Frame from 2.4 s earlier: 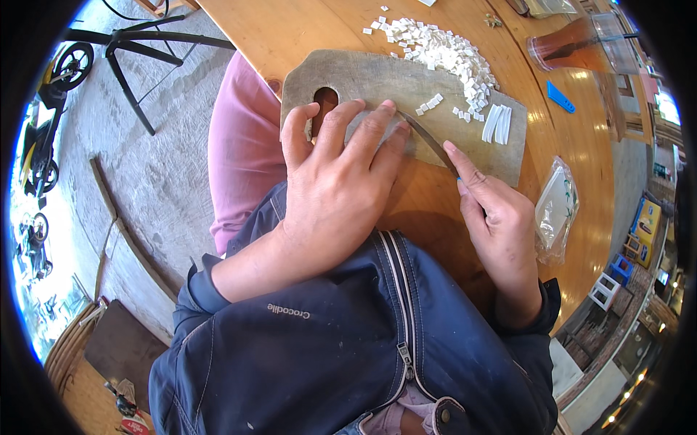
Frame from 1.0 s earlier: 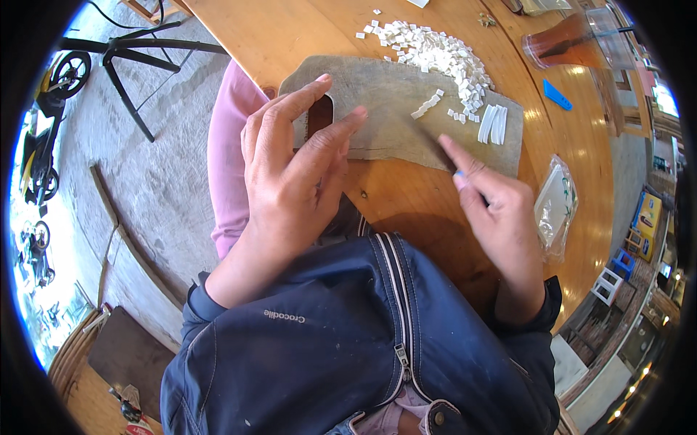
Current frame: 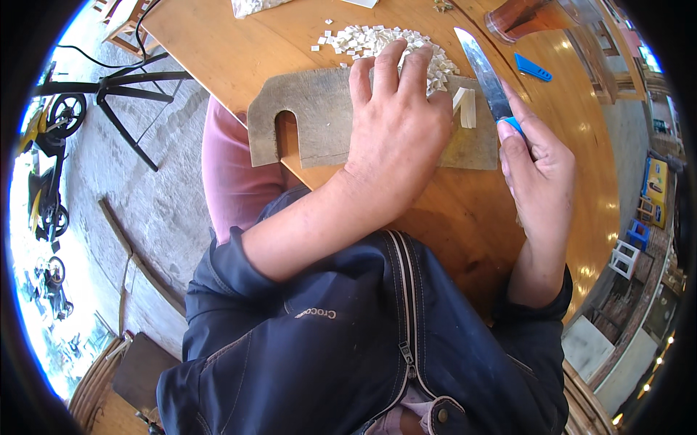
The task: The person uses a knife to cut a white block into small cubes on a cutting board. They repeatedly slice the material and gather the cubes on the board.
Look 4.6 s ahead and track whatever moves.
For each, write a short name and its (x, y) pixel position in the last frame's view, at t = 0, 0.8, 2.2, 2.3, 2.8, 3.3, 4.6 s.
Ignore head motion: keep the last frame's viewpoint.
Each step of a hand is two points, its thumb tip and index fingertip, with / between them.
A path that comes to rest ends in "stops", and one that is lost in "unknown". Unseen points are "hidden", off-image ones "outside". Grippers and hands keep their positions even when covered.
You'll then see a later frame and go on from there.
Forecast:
knife with blue handle: (498, 101) (450, 124) (417, 134) (417, 134) (422, 131) (404, 133) (399, 144)
thin white strip: (457, 100) (368, 113) (370, 108) (371, 109) (372, 109) (366, 111) (358, 119)
left hand: (434, 121)/(431, 113) (341, 142)/(337, 127) (367, 145)/(372, 113) unknown
right hand: (498, 126)/(498, 86) (467, 149)/(452, 104) (444, 170)/(419, 120) (444, 171)/(417, 121) (451, 170)/(423, 123) (436, 181)/(409, 129) (431, 181)/(404, 129)

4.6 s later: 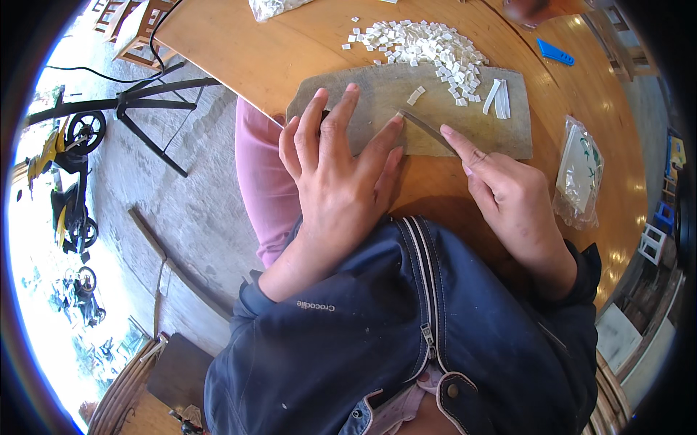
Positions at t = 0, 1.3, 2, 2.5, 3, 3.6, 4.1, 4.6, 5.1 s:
knife with blue handle: (440, 139) (443, 138) (442, 146) (440, 149) (453, 140) (505, 94) (516, 94) (493, 101) (455, 126)
thin white strip: (490, 96) (490, 96) (490, 96) (490, 96) (490, 96) (490, 96) (491, 94) (450, 101) (417, 110)
left hand: (389, 155)/(395, 126) (386, 157)/(398, 133) (385, 158)/(397, 137) (387, 160)/(398, 137) (369, 156)/(378, 140) (410, 145)/(409, 125) (464, 117)/(457, 103) (400, 110)/(387, 127) (406, 156)/(402, 116)
right hand: (471, 174)/(445, 125) (474, 179)/(449, 129) (470, 180)/(444, 133) (471, 182)/(443, 137) (473, 178)/(448, 131) (515, 120)/(509, 76) (526, 120)/(520, 77) (514, 132)/(503, 88) (484, 166)/(460, 108)

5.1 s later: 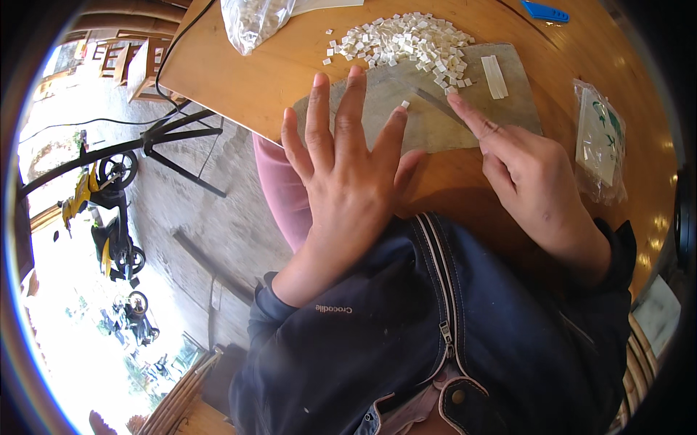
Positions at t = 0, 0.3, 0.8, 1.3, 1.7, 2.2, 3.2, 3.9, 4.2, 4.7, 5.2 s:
knife with blue handle: (451, 113) (443, 120) (446, 114) (455, 115) (460, 117) (452, 118) (453, 129) (452, 132) (448, 129) (450, 135) (447, 138)
thin white strip: (404, 107) (402, 109) (393, 131) (406, 112) (405, 114) (402, 118) (397, 127) (394, 131) (392, 133) (391, 137) (387, 143)
left hand: (412, 153)/(397, 114) (418, 152)/(404, 113) (426, 153)/(410, 112) (426, 150)/(413, 115) (425, 151)/(411, 117) (422, 150)/(411, 117) (412, 153)/(406, 122) (414, 158)/(400, 136) (407, 160)/(401, 134) stops
right hand: (492, 150)/(448, 94) (492, 162)/(447, 110) (497, 157)/(452, 108) (509, 156)/(460, 112) (508, 153)/(461, 111) (508, 153)/(457, 115) (499, 161)/(454, 120) (497, 162)/(450, 123) (497, 161)/(451, 123) (497, 166)/(451, 129) (495, 167)/(450, 131)

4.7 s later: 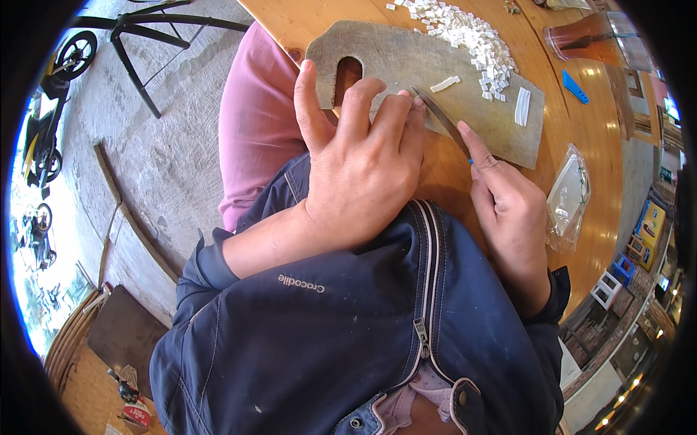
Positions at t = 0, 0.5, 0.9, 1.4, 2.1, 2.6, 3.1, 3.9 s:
knife with blue handle: (451, 129) (447, 131) (462, 129) (468, 110) (499, 104) (567, 113) (566, 112) (482, 116)
thin white strip: (413, 100) (406, 104) (392, 107) hidden hidden hidden hidden hidden
thin white strip: (518, 107) (518, 107) (518, 107) (518, 107) (518, 107) (518, 99) (518, 91) (449, 87)
left hand: (402, 133)/(412, 105) (397, 135)/(408, 110) (391, 131)/(404, 106) (366, 108)/(381, 89) (380, 101)/(397, 83) (497, 112)/(492, 97) (470, 104)/(481, 92) (431, 127)/(443, 93)
right hand: (479, 176)/(460, 124) (477, 176)/(457, 125) (490, 175)/(471, 123) (481, 144)/(472, 93) (502, 134)/(499, 92) (567, 133)/(572, 97) (561, 137)/(570, 99) (493, 152)/(489, 100)

